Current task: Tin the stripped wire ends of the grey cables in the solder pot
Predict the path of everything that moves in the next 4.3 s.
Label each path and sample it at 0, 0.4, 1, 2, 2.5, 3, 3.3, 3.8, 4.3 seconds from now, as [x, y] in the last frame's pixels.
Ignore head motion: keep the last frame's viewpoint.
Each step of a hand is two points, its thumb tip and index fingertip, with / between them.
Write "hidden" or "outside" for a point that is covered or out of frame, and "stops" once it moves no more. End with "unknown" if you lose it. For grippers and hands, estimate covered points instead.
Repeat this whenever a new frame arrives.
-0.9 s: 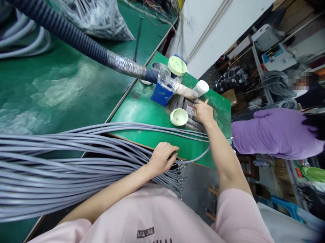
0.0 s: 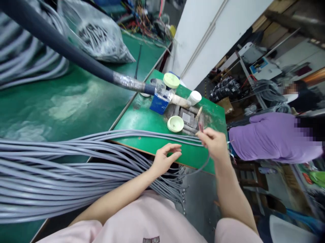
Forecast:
grey cable with stripped wire ends: [206, 164] [190, 146] [182, 155] [182, 172] [202, 172] [219, 145] [214, 142] [211, 142] [224, 135]
left hand: [181, 153]/[181, 148] [185, 148]/[184, 150] [186, 158]/[189, 157] [178, 154]/[179, 154] [176, 149]/[181, 152] [173, 152]/[176, 152] stops
right hand: [197, 133]/[200, 141] [185, 147]/[183, 151] [184, 160]/[181, 167] [190, 158]/[186, 155] [189, 157]/[186, 150] [193, 118]/[188, 117] [186, 116]/[182, 117] [183, 116]/[180, 118] [205, 109]/[201, 110]

